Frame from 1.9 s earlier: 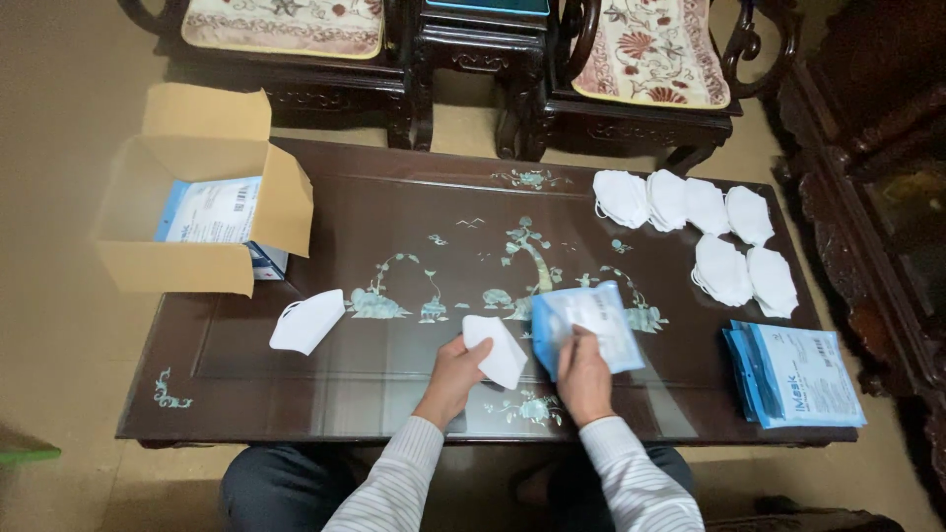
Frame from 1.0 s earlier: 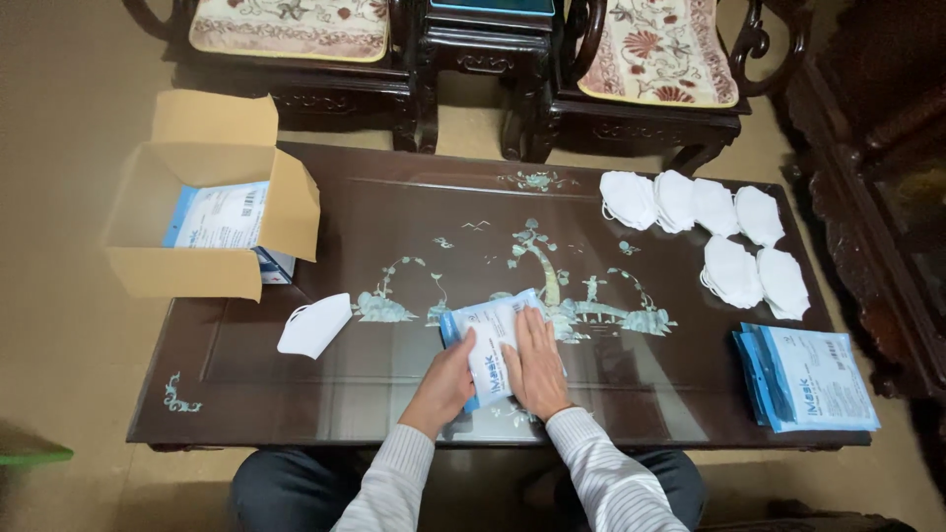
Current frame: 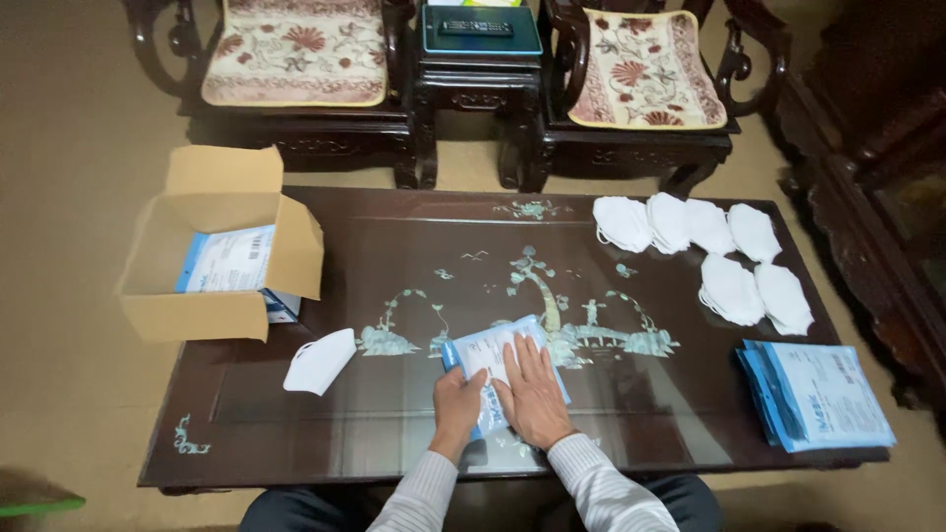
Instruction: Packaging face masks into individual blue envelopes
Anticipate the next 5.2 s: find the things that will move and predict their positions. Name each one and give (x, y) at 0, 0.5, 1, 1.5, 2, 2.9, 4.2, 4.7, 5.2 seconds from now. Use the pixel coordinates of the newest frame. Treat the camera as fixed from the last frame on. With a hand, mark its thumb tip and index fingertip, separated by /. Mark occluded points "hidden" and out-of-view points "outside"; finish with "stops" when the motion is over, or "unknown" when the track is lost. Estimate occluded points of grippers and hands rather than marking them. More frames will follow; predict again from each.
blue mask envelope: (506, 374) (509, 374) (621, 363) (645, 366) stops
white folded face mask: (319, 362) (319, 362) (319, 362) (319, 362) (322, 357) (473, 372) (492, 389) (475, 371) (477, 371)
left hand: (483, 372)/(476, 385) (453, 362)/(451, 362) (444, 369)/(445, 373) (363, 364)/(357, 352) (318, 381)/(294, 362) (456, 374)/(450, 365) (475, 388)/(478, 375) (475, 362)/(472, 360) (473, 363)/(470, 361)
right hand: (494, 384)/(506, 344) (491, 386)/(499, 348) (611, 367)/(620, 338) (633, 367)/(647, 344) (628, 366)/(647, 341) (515, 362)/(501, 352) (521, 343)/(497, 362) (526, 356)/(534, 347) (608, 363)/(618, 361)

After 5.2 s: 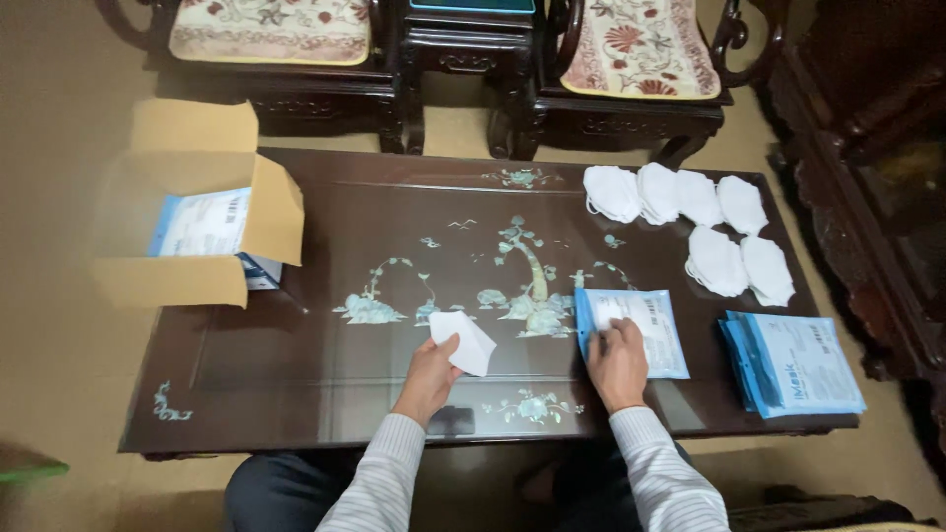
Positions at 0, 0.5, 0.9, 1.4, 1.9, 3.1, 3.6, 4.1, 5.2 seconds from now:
blue mask envelope: (631, 332) (533, 334) (497, 342) (492, 341) (496, 340) (412, 295) (175, 196) (210, 222) hidden
white folded face mask: (463, 341) (487, 348) (456, 351) hidden hidden hidden hidden hidden hidden
stack of white face masks: (717, 262) (717, 262) (717, 262) (717, 262) (717, 262) (717, 262) (717, 262) (717, 262) (657, 272)
left hand: (459, 333)/(456, 331) (478, 345)/(474, 343) (444, 322)/(468, 338) (491, 326)/(491, 331) (485, 336)/(483, 330) (362, 293)/(355, 289) (123, 192)/(113, 181) (232, 230)/(224, 222) (396, 330)/(386, 311)
right hand: (593, 334)/(603, 331) (514, 342)/(516, 344) (488, 341)/(498, 326) (500, 340)/(512, 305) (499, 344)/(504, 307) unknown

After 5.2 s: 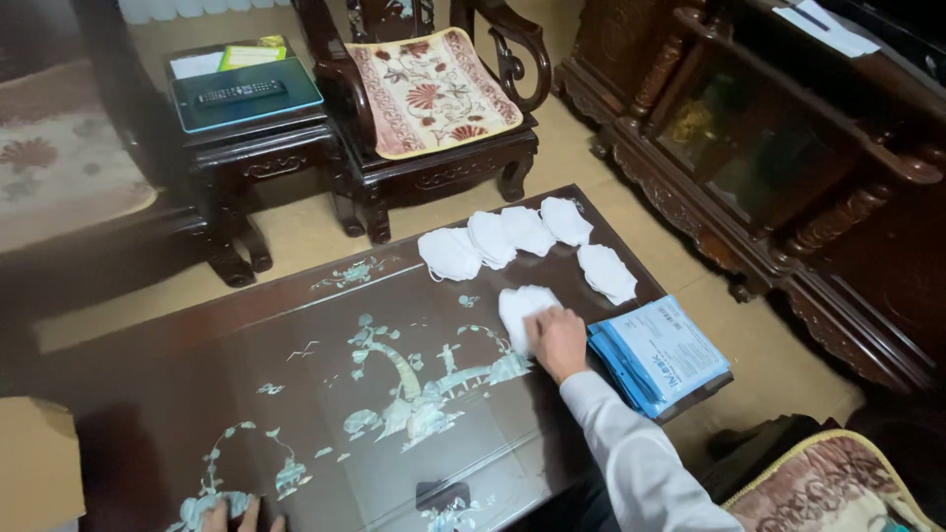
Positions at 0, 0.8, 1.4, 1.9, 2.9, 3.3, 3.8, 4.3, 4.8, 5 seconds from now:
stack of white face masks: (528, 315) (412, 430) outside outside outside stops
white folded face mask: hidden hidden hidden hidden (352, 483) (350, 472) (377, 509) (350, 493) (354, 500) (357, 499)
left hand: (274, 515)/(253, 499) (391, 466)/(356, 445) outside outside (320, 489)/(334, 486) (348, 489)/(354, 490) (361, 509)/(359, 502) (356, 526)/(353, 486) (353, 497)/(349, 486) (355, 493)/(355, 485)
right hand: (529, 320)/(540, 330) (399, 453)/(399, 423) (439, 458)/(452, 414) (439, 460)/(452, 417) (369, 482)/(375, 486) (362, 487)/(365, 493) (394, 457)/(382, 472) (427, 443)/(436, 420) (646, 380)/(648, 373) (656, 369)/(656, 363)

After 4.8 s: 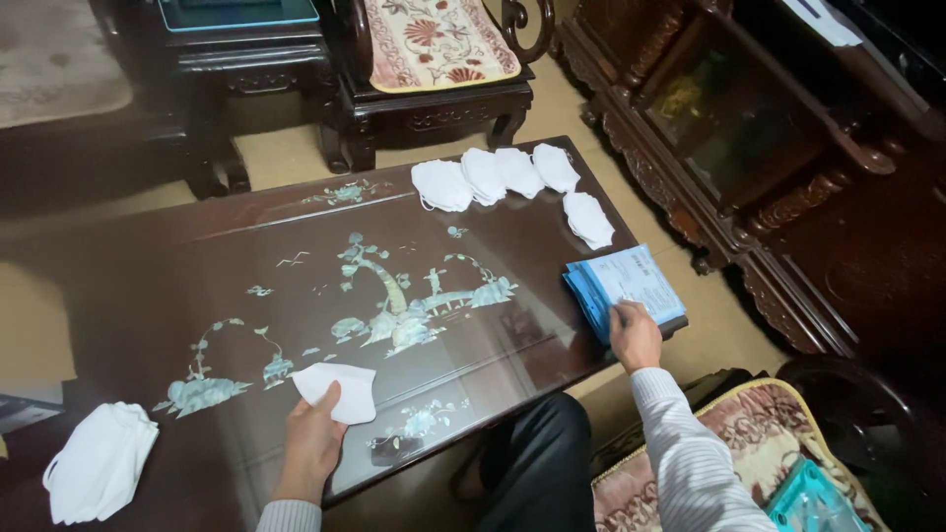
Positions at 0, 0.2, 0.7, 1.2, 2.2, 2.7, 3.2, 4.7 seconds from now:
white folded face mask: (337, 390) (339, 392) (344, 391) (369, 390) (338, 376) hidden hidden hidden
blue mask envelope: (633, 290) (636, 285) (464, 324) (411, 340) (342, 388) (346, 389) (353, 389) (463, 323)
left hand: (338, 386)/(332, 379) (338, 386)/(337, 381) (339, 384)/(343, 380) (362, 378)/(366, 378) (360, 380)/(355, 380) (354, 381)/(351, 382) (346, 388)/(341, 391) (91, 483)/(36, 479)
right hand: (611, 312)/(614, 307) (622, 299)/(623, 294) (446, 331)/(452, 323) (410, 367)/(412, 365) (364, 370)/(366, 335) (358, 376)/(362, 340) (356, 377)/(357, 345) (451, 330)/(453, 305)

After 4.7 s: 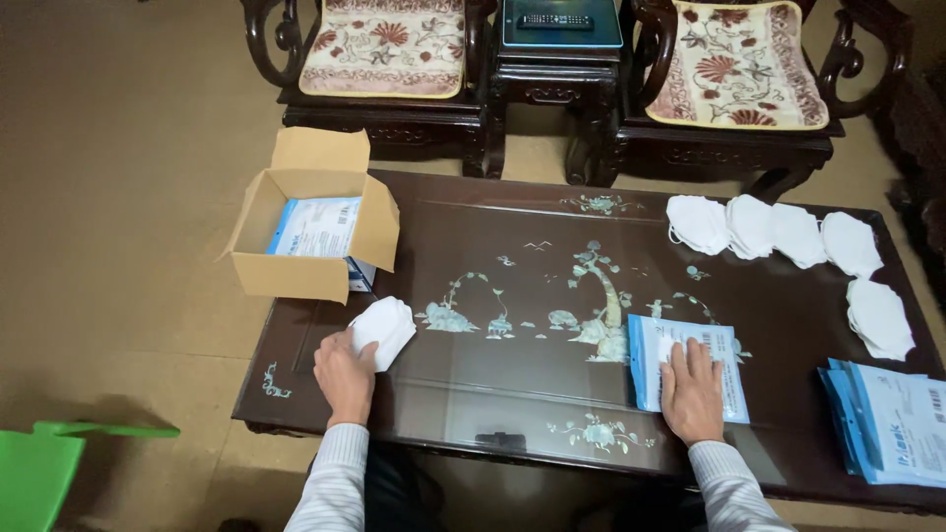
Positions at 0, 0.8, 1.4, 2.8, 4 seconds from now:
blue mask envelope: (687, 368) (689, 372) (689, 372) (687, 370) (585, 374)
white folded face mask: hidden (524, 352) (544, 344) (537, 367) (544, 370)
left hand: (373, 348)/(350, 329) (502, 349)/(495, 346) (541, 360)/(537, 363) (542, 354)/(539, 354) (570, 353)/(562, 359)
right hand: (665, 369)/(675, 346) (566, 355)/(564, 341) (551, 360)/(551, 364) (637, 371)/(657, 364) (578, 373)/(593, 343)

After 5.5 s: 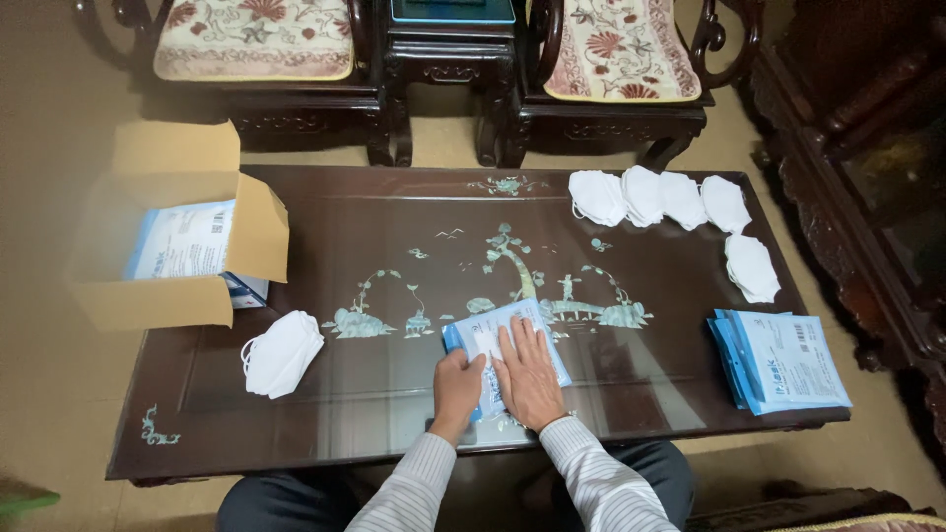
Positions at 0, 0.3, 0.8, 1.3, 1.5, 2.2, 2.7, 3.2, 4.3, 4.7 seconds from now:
blue mask envelope: (506, 358) (506, 359) (589, 338) (612, 337) stops
white folded face mask: hidden hidden hidden hidden hidden (429, 347) (468, 337) (467, 341) (461, 358) (468, 361)
left hand: (480, 359)/(478, 373) (478, 353)/(474, 361) (423, 356)/(424, 347) (290, 353)/(273, 342) (280, 367)/(249, 358) (420, 355)/(408, 351) (456, 339)/(456, 345) (469, 353)/(465, 356) stops
right hand: (493, 362)/(498, 328) (491, 363)/(496, 331) (568, 342)/(580, 315) (594, 341)/(602, 314) (594, 342)/(602, 314) (514, 334)/(506, 332) (478, 349)/(479, 356) (480, 351)/(482, 358) (547, 332)/(552, 321) (566, 351)/(586, 341)

